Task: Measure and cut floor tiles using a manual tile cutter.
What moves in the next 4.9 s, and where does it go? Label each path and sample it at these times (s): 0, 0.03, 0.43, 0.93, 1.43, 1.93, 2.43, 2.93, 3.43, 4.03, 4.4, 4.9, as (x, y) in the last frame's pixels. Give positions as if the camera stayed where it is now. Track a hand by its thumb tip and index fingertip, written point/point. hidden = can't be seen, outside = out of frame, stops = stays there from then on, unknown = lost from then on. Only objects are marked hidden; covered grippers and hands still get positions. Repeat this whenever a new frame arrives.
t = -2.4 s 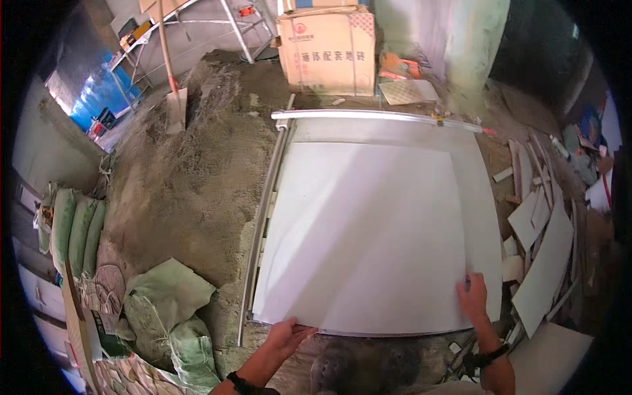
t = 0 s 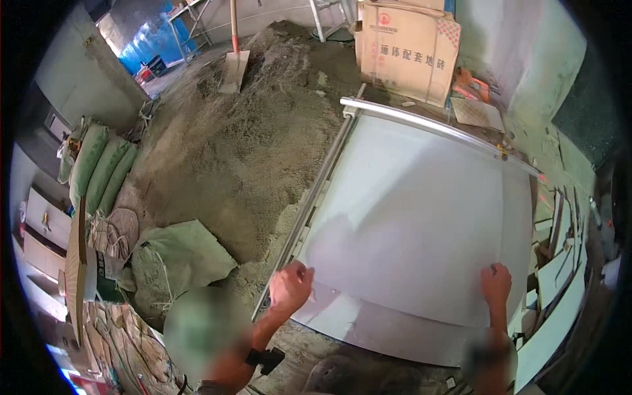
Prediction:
aluminium T-ruler tile cutter with yellow scoring head: (449, 129) (449, 129) (449, 129) (449, 129) (449, 129) (449, 129) (449, 129) (449, 129) (447, 138) (445, 137) (448, 139) (447, 144)
left hand: (313, 272)/(306, 276) (308, 270)/(301, 270) (307, 226)/(306, 211) (317, 200)/(318, 195) (331, 171)/(323, 162) (338, 198)/(312, 178) (332, 206)/(312, 189) (324, 211)/(302, 196) (339, 97)/(331, 106) (338, 102)/(331, 109) (339, 97)/(328, 105) (326, 98)/(319, 105)
right hand: (489, 270)/(495, 265) (492, 270)/(499, 265) (490, 276)/(495, 270) (489, 280)/(495, 276) (492, 276)/(495, 274) (508, 237)/(509, 235) (489, 250)/(494, 247) (505, 232)/(509, 228) (498, 154)/(497, 153) (498, 151)/(497, 153) (498, 149)/(500, 153) (499, 152)/(500, 158)

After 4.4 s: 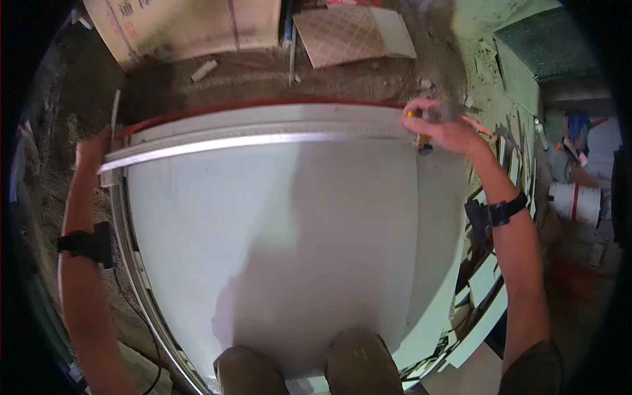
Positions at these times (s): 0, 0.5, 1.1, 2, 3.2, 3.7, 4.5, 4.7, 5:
aluminium T-ruler tile cutter with yellow scoring head: (286, 133) (286, 149) (290, 145) (328, 290) (335, 390) outside outside outside (214, 351)
left hand: (104, 126)/(102, 144) (92, 142)/(94, 150) (91, 138)/(96, 143) (107, 259)/(106, 256) (164, 361)/(162, 355) (194, 391)/(194, 391) outside outside (163, 381)/(160, 382)
right hand: (407, 123)/(411, 124) (410, 136)/(410, 137) (404, 130)/(403, 131) (410, 255)/(412, 216) (391, 368)/(397, 355) (387, 394)/(389, 390) (384, 391)/(390, 383) outside (439, 382)/(444, 374)

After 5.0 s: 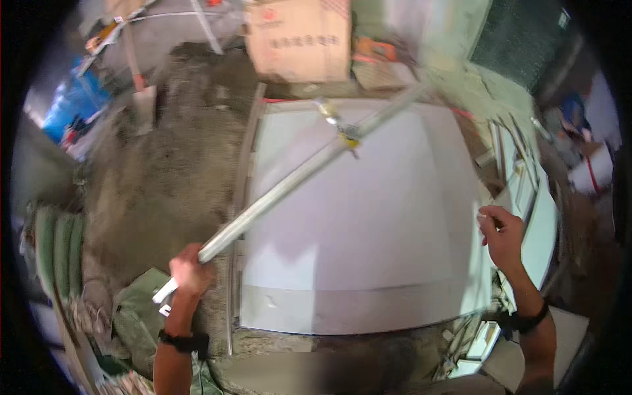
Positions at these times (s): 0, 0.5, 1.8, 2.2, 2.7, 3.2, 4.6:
aluminium T-ruler tile cutter with yellow scoring head: (301, 173) (383, 326) (380, 338) (377, 353) (333, 313) (230, 147) (223, 162)
small white tile chip: (269, 299) (269, 299) (269, 299) (269, 299) (269, 299) (269, 299) (256, 296)
left hand: (204, 260)/(202, 255) (257, 342)/(244, 349) (289, 384)/(282, 388) (290, 391)/(284, 393) (232, 350)/(224, 340) (199, 227)/(192, 223) (253, 293)/(246, 280)
right hand: (484, 214)/(484, 209) (451, 324)/(456, 279) (423, 314)/(422, 307) (425, 322)/(424, 316) (469, 296)/(474, 236) (472, 290)/(475, 285) (464, 314)/(465, 315)

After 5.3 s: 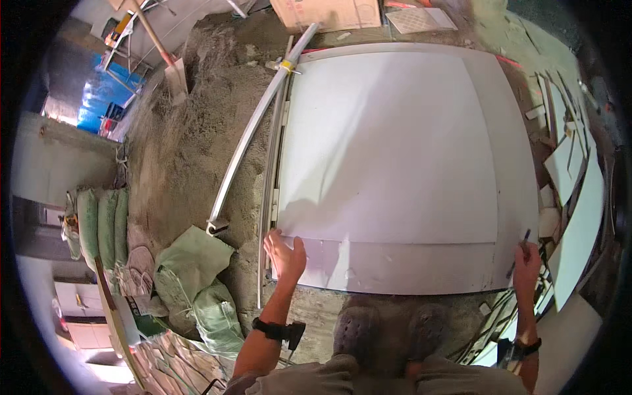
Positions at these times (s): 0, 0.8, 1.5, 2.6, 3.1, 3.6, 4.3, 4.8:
large white square tile: (385, 143) (395, 184) (380, 179) (388, 180) (399, 178) (386, 177) (398, 173) (398, 173)
narrow white tile strip: hidden hidden hidden hidden hidden (483, 168) (499, 162) (581, 140)
small white tile chip: (287, 263) (286, 277) hidden hidden hidden hidden hidden hidden
thin dark stick: (520, 251) (515, 265) (476, 317) hidden hidden hidden hidden hidden
left hand: (294, 239)/(279, 232) (287, 267)/(281, 270) (261, 268)/(270, 271) (257, 260)/(266, 261) (296, 243)/(281, 225) (285, 242)/(277, 231) (306, 235)/(294, 222) (294, 260)/(275, 244)
right hand: (518, 250)/(520, 249) (505, 269)/(505, 273) (471, 312)/(466, 316) (477, 298)/(472, 300) (503, 249)/(516, 251) (498, 259)/(514, 259) (500, 227)/(496, 241) (587, 197)/(584, 207)

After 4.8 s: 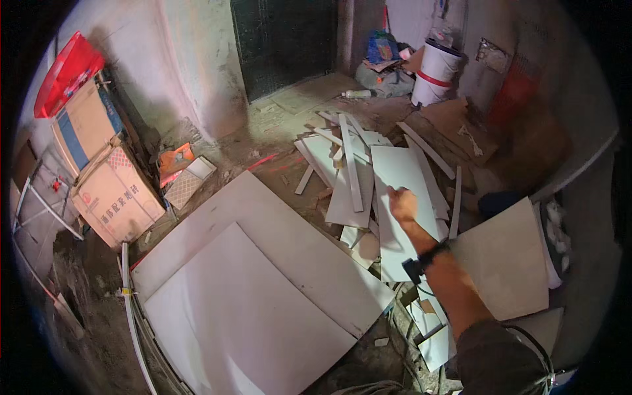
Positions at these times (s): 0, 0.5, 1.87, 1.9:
long rectangular white tile offcut: (403, 217) (403, 217) (317, 233) (320, 230)
right hand: (390, 192)/(396, 198) (450, 234)/(441, 231) (358, 242)/(367, 244) (358, 239)/(369, 243)

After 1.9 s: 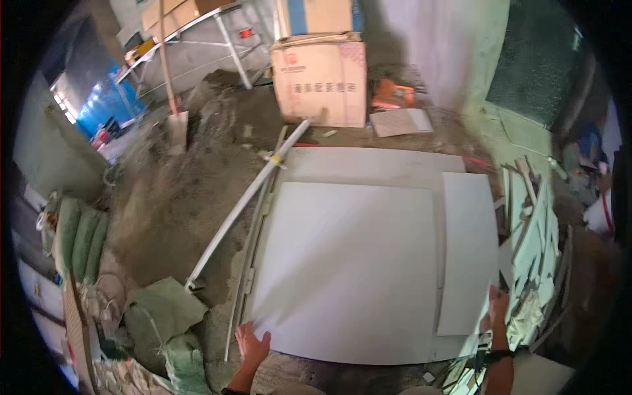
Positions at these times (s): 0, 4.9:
left hand: (264, 337)/(247, 326) (179, 288)/(166, 254)
right hand: (487, 287)/(487, 297) (306, 293)/(297, 301)

